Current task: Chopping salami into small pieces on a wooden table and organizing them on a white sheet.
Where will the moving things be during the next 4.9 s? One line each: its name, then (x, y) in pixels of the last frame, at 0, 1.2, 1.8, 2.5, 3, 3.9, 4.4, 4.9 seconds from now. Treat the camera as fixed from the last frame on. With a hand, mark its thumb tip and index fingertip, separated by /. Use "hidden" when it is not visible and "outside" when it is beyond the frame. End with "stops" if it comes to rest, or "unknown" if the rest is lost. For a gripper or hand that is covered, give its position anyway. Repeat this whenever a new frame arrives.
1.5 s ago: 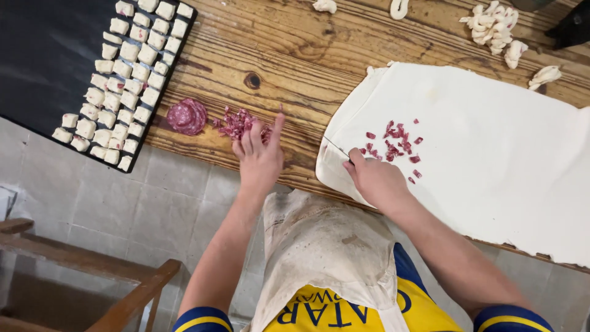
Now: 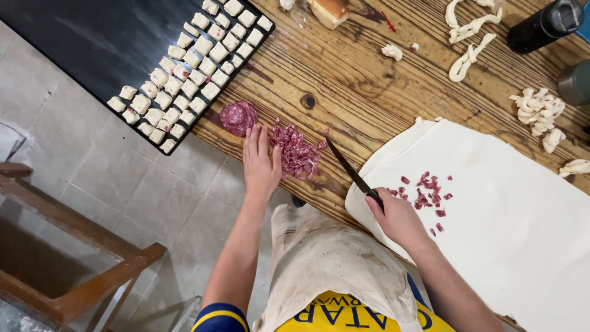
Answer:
black-handled knife: (356, 177) (366, 178) (354, 179) (298, 159) (284, 155) (278, 150) (276, 150) (275, 154)
pile of diced salami: (296, 151) (326, 143) stops
stack of salami slices: (239, 118) (243, 117) (262, 137) (275, 155) stops
left hand: (278, 147)/(267, 127) (271, 133)/(227, 99) (270, 154)/(265, 123) (290, 164)/(270, 143) (286, 157)/(268, 142) (276, 155)/(265, 145) (274, 155)/(264, 146) (270, 154)/(262, 152)
right hand: (369, 201)/(373, 197) (375, 203)/(379, 198) (365, 204)/(367, 198) (310, 180)/(313, 170) (298, 170)/(293, 163) (296, 170)/(293, 165) (291, 170)/(288, 163) (292, 172)/(291, 168)

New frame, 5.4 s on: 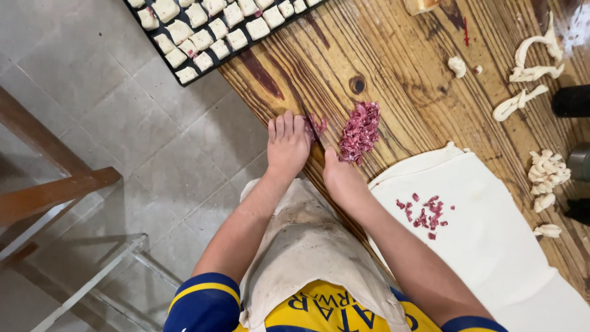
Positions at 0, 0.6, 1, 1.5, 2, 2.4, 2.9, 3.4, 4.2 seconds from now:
black-handled knife: (317, 138) (311, 134) (312, 132) (313, 140) (310, 136) (306, 130) (312, 136) (313, 142) (308, 136)
right hand: (330, 169)/(328, 160) (325, 154)/(319, 146) (325, 154)/(320, 145) (320, 163)/(325, 157) (323, 161)/(317, 153) (321, 159)/(319, 145) (324, 165)/(322, 157) (329, 171)/(323, 161) (324, 160)/(317, 148)

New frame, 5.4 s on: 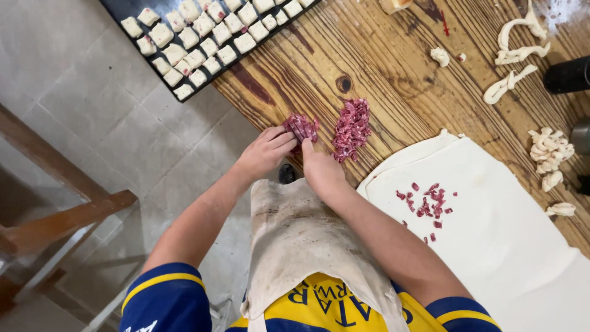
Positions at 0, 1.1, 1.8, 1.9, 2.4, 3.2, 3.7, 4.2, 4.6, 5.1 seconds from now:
black-handled knife: (299, 140) (304, 140) (300, 137) (306, 144) (297, 135) (298, 132) (304, 141) (301, 140) (317, 161) (322, 134)
stack of salami slices: (300, 132) (300, 129) (302, 130) (300, 129) (299, 127) (299, 127) (298, 129) (298, 129) (301, 131) (295, 147)
right hand: (313, 158)/(308, 148) (323, 164)/(315, 163) (319, 155)/(310, 150) (324, 167)/(316, 160) (311, 150)/(305, 141) (312, 148)/(305, 142) (325, 165)/(316, 162) (318, 158)/(309, 154) (337, 186)/(329, 182) (333, 160)/(334, 157)

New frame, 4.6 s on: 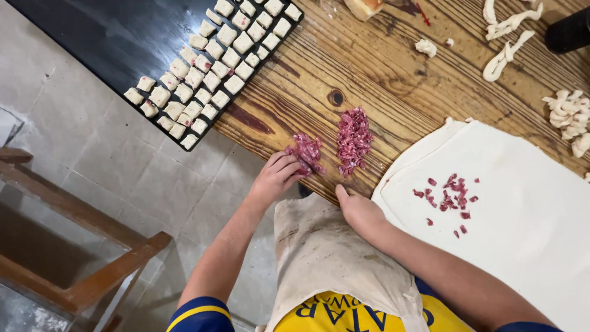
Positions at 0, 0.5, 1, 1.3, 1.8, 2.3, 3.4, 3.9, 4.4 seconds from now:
black-handled knife: (326, 181) (325, 154) (339, 170) (341, 173) (346, 171) (347, 174) (358, 174) (349, 181) (333, 178)
stack of salami slices: (304, 156) (302, 172) (303, 166) (302, 162) (312, 151) (313, 165) (311, 166) (323, 175) (322, 173)
left hand: (306, 175)/(301, 166) (306, 184)/(304, 160) (301, 177)/(300, 157) (301, 179)/(299, 155) (312, 160)/(309, 147) (315, 179)/(312, 156) (317, 176)/(310, 155) (329, 186)/(320, 175) (327, 182)/(324, 176)
right hand: (351, 201)/(343, 199) (341, 177)/(341, 174) (348, 192)/(353, 185) (348, 195)/(355, 187) (356, 195)/(364, 190) (358, 196)/(364, 189) (367, 197)/(373, 189) (357, 204)/(364, 198) (352, 196)/(348, 195)

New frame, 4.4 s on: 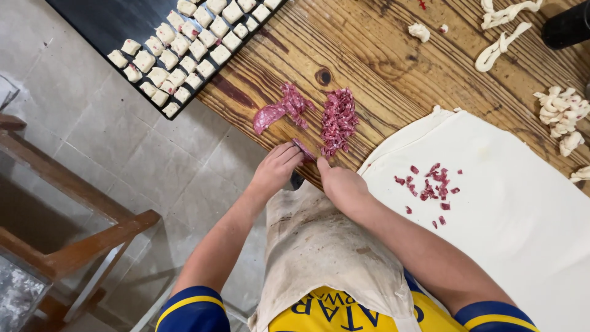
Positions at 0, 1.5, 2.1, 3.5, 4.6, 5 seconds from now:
black-handled knife: (311, 157) (309, 151) (304, 146) (299, 145) (306, 153) (302, 147)
stack of salami slices: (301, 151) (300, 147) (297, 144) (295, 139) (303, 147) (301, 148)
left hand: (305, 161)/(303, 155) (303, 156)/(301, 152) (298, 159)/(300, 155) stops
right hand: (328, 175)/(324, 175) (331, 168)/(322, 164) (325, 161)/(316, 158) (317, 162)/(310, 155) (328, 177)/(320, 169) (324, 169)/(319, 164)

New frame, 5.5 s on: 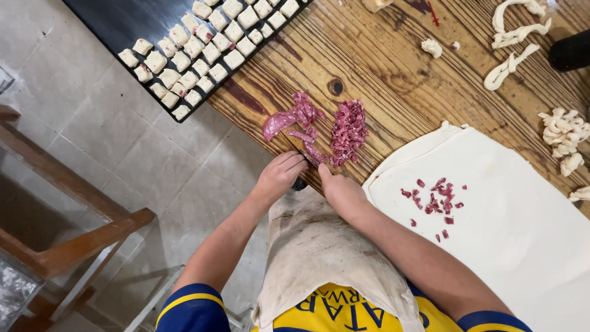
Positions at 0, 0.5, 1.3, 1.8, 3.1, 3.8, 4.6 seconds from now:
black-handled knife: (309, 160) (305, 154) (315, 162) (308, 158) (326, 176) (328, 160) (325, 159)
stack of salami slices: (311, 155) (309, 153) (313, 155) (311, 153) (319, 149) (320, 137) (319, 137)
half-round salami slice: (277, 124) (277, 124) (277, 124) (277, 124) (281, 120) (292, 148) (296, 150)
left hand: (307, 167)/(307, 162) (303, 166)/(307, 162) (303, 162)/(306, 161) (302, 161)/(306, 159) (287, 126)/(273, 105) (294, 153)/(277, 144) (300, 162)/(294, 149)
right hand: (329, 183)/(324, 179) (326, 177)/(320, 172) (335, 184)/(329, 180) (325, 179)/(319, 172) (341, 197)/(337, 187) (339, 186)/(342, 185) (333, 185)/(339, 180)

